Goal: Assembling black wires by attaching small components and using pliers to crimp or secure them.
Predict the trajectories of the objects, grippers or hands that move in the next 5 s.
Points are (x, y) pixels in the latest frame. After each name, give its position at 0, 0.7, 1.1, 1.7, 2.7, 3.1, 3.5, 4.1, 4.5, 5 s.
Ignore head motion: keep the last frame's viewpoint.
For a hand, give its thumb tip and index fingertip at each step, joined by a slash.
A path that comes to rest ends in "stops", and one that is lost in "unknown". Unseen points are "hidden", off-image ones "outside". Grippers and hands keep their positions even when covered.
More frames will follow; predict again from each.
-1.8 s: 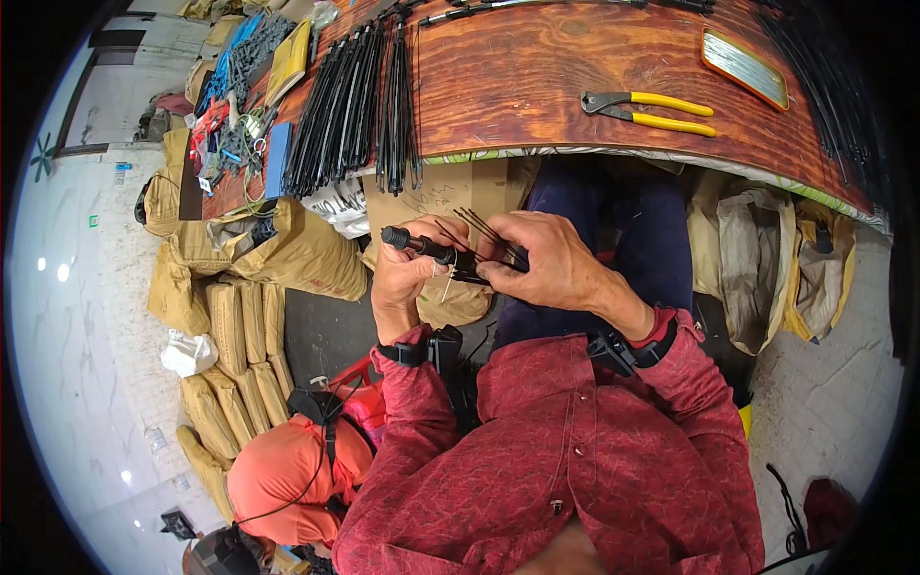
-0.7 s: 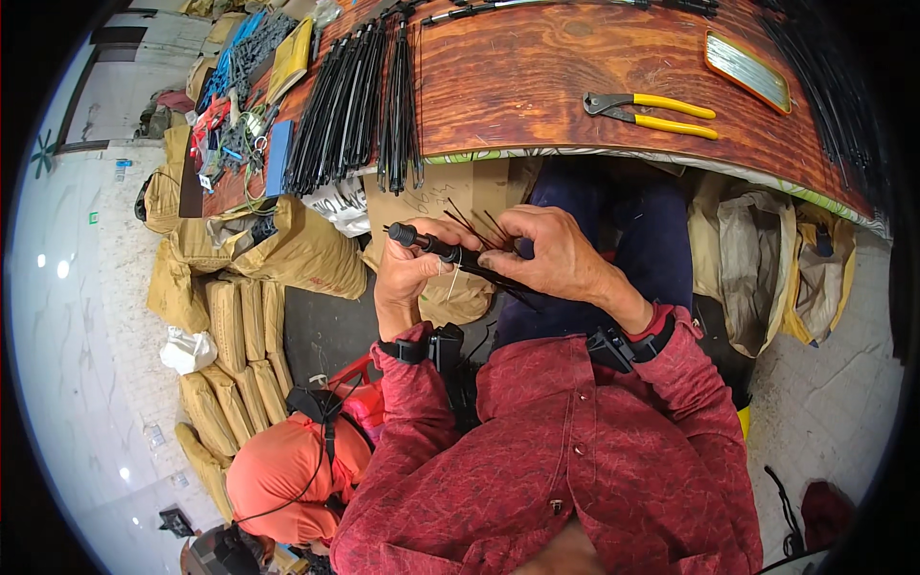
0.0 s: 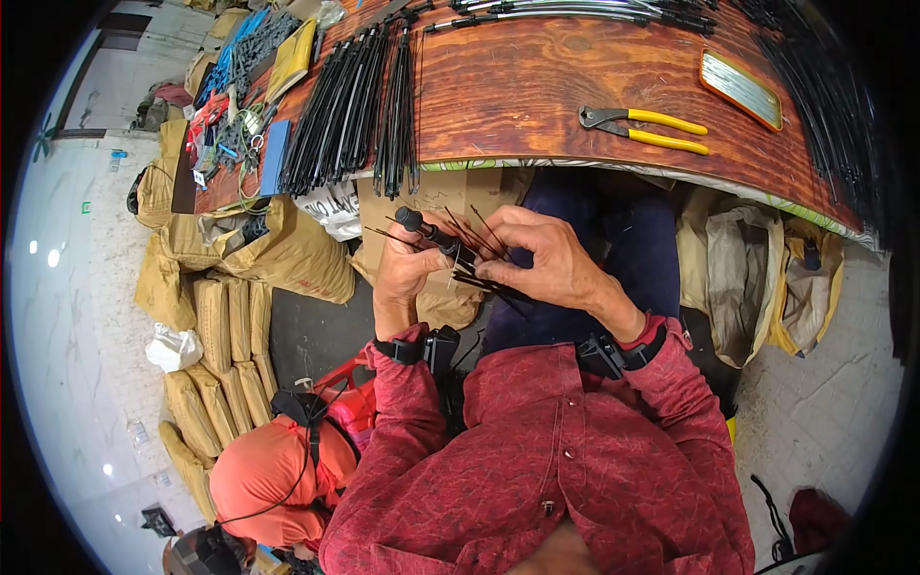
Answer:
black umbrella frame with ribs: (463, 257) (469, 255) (468, 254) (470, 252) (481, 245) (482, 230) (501, 222) (506, 226) (489, 219) (473, 230)
left hand: (448, 264)/(447, 234) (455, 264)/(459, 226) (451, 261)/(449, 223) (457, 254)/(447, 217) (488, 249)/(484, 216) (485, 238)/(488, 202) (497, 215)/(503, 194) (508, 213)/(517, 192) (480, 201)/(496, 178) (439, 192)/(454, 171)
right hand: (485, 273)/(488, 250) (495, 264)/(499, 247) (492, 255)/(501, 240) (485, 249)/(499, 238) (491, 239)/(499, 217) (502, 223)/(477, 213) (519, 227)/(516, 235) (694, 144)/(684, 137) (664, 168)/(653, 164) (554, 259)/(546, 255)

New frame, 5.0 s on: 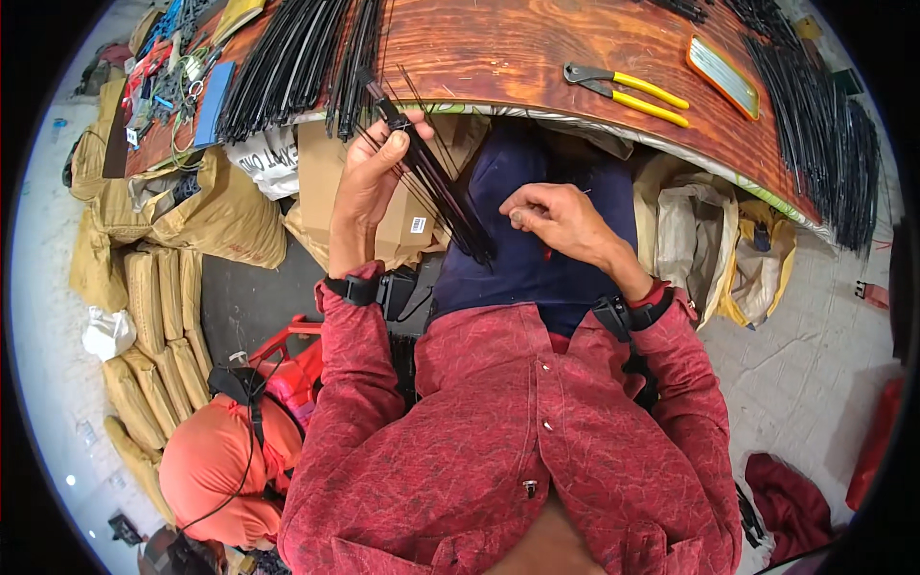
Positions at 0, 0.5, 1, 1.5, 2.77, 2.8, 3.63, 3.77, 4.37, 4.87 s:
left hand: (400, 135)/(416, 115) (409, 131)/(420, 116) (400, 151)/(422, 122) (397, 145)/(414, 121) (416, 150)/(422, 124) (416, 150)/(422, 124) (423, 151)/(429, 125) (424, 152)/(429, 124) (427, 158)/(431, 131) (438, 163)/(442, 136)
right hand: (517, 215)/(508, 211) (449, 212)/(465, 204) (461, 215)/(474, 211) (466, 216)/(476, 206) unknown

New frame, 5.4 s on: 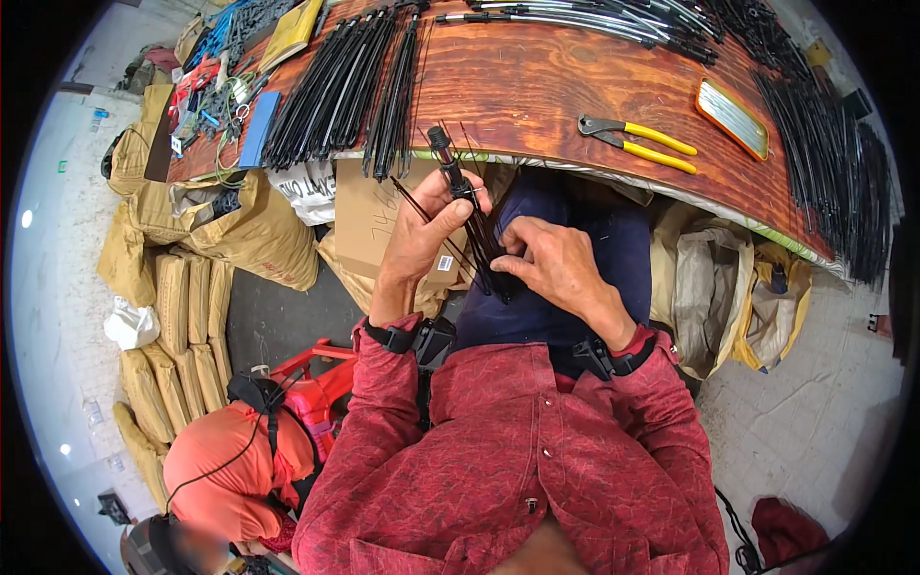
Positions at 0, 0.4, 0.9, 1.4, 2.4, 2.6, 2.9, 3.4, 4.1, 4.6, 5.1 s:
black umbrella frame with ribs: (471, 216) (477, 216) (474, 218) (472, 222) (473, 224) (477, 223) (477, 222) (486, 217) (489, 220) (501, 220) (498, 219)
left hand: (472, 206)/(477, 182) (479, 206)/(483, 182) (473, 209)/(479, 185) (473, 215)/(479, 190) (474, 216)/(484, 192) (485, 216)/(492, 189) (486, 205)/(492, 189) (500, 203)/(499, 183) (505, 215)/(504, 194) (518, 225)/(523, 212) (509, 217)/(522, 204)
right hand: (500, 260)/(516, 245) (502, 204)/(498, 192) (496, 204)/(490, 187) (486, 230)/(501, 232) (482, 230)/(505, 235) (488, 230)/(506, 233) (496, 227)/(512, 224) (493, 224)/(510, 203) (517, 209)/(522, 206) (531, 215)/(537, 220) (532, 211)/(537, 209)

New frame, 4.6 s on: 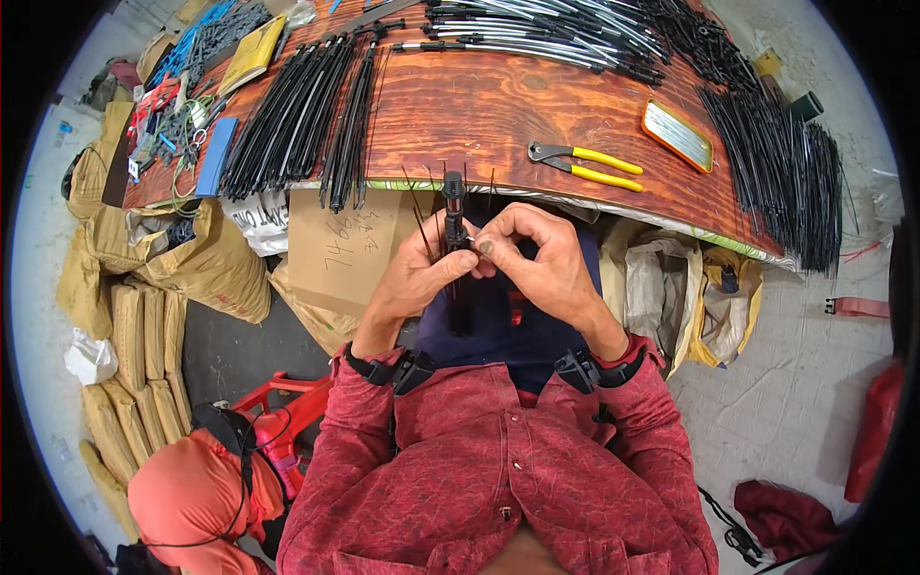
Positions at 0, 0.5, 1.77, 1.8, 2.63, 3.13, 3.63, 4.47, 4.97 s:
black umbrella frame with ribs: (456, 249) (453, 248) (425, 229) (424, 229) (445, 236) (457, 238) (462, 238) (445, 233) (461, 239)
yellow-handled pliers: (584, 164) (584, 164) (577, 168) (577, 167) (524, 245) (529, 251) (535, 247) (518, 249) (531, 285)
left hand: (472, 253)/(476, 240) (464, 245)/(475, 233) (433, 213)/(436, 207) (434, 212)/(436, 205) (458, 232)/(471, 208) (470, 238)/(486, 221) (477, 240)/(489, 218) (454, 233)/(471, 212) (469, 253)/(485, 225)
right hand: (485, 243)/(491, 247) (485, 239)/(489, 237) (587, 190)/(605, 181) (588, 189)/(604, 180) (556, 268)/(536, 256) (572, 272)/(530, 248) (558, 269)/(544, 252) (532, 292)/(550, 253) (550, 298)/(538, 327)

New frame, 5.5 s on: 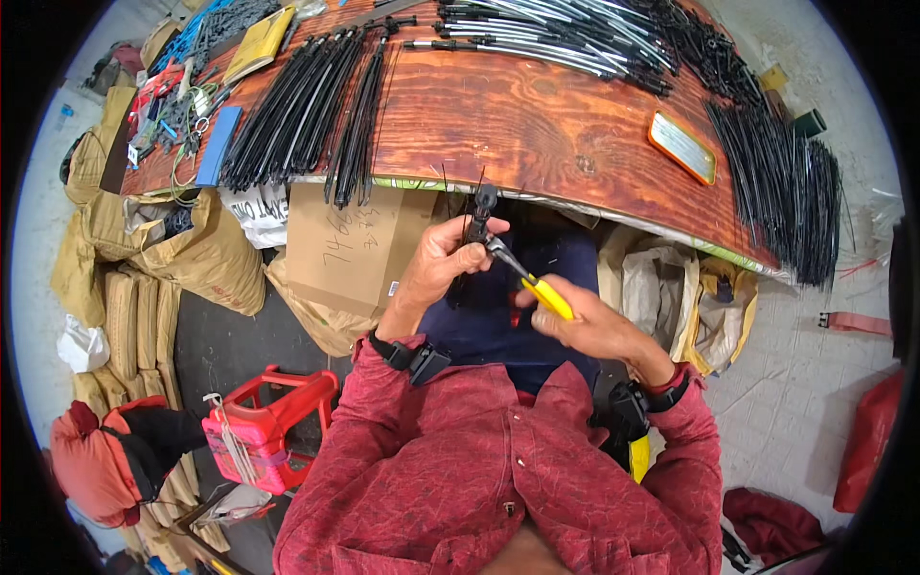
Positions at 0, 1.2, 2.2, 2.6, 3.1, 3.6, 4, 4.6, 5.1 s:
black umbrella frame with ribs: (473, 240) (471, 240) (470, 240) (468, 242) (485, 239) (511, 226) (466, 187) (278, 200) (253, 184)
yellow-handled pliers: (532, 282) (530, 267) (531, 267) (522, 268) (550, 265) (566, 236) (629, 164) (635, 167) (635, 167)
left hand: (487, 248)/(501, 227) (482, 248)/(494, 224) (484, 250)/(494, 225) (480, 254)/(490, 229) (484, 246)/(510, 230) (502, 239)/(513, 217) (461, 213)/(485, 201) (256, 201)/(278, 166) (246, 185)/(255, 163)
right hand: (537, 328)/(528, 306) (535, 288)/(534, 272) (541, 286)/(539, 272) (520, 283)/(527, 283) (545, 283)/(556, 292) (572, 249)/(584, 250) (636, 184)/(647, 161) (459, 161)/(455, 144) (379, 134)/(384, 123)

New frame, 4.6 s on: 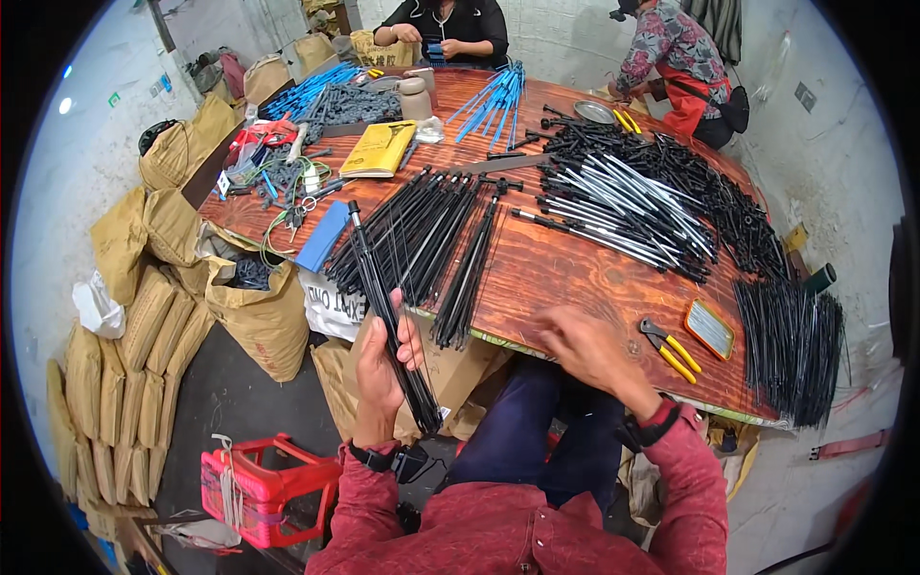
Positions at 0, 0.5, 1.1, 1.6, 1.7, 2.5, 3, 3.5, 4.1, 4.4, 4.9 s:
black umbrella frame with ribs: (391, 323) (362, 294) (374, 294) (375, 301) (381, 300) (389, 307) (391, 307) (373, 316) (374, 326) (374, 321) (373, 330)
left hand: (373, 318)/(396, 294) (357, 294)/(366, 275) (369, 298)/(376, 280) (373, 307)/(381, 290) (381, 310)/(387, 290) (389, 314)/(393, 297) (391, 313)/(394, 296) (375, 323)/(378, 304) (377, 333)/(380, 315) stops
right hand: (545, 335)/(543, 319) (476, 286)/(481, 277) (478, 262)/(479, 257) (489, 246)/(489, 242) (492, 242)/(495, 237) (505, 191)/(512, 184) (644, 162)/(652, 141) (501, 226)/(495, 219) (453, 248)/(444, 222) stops

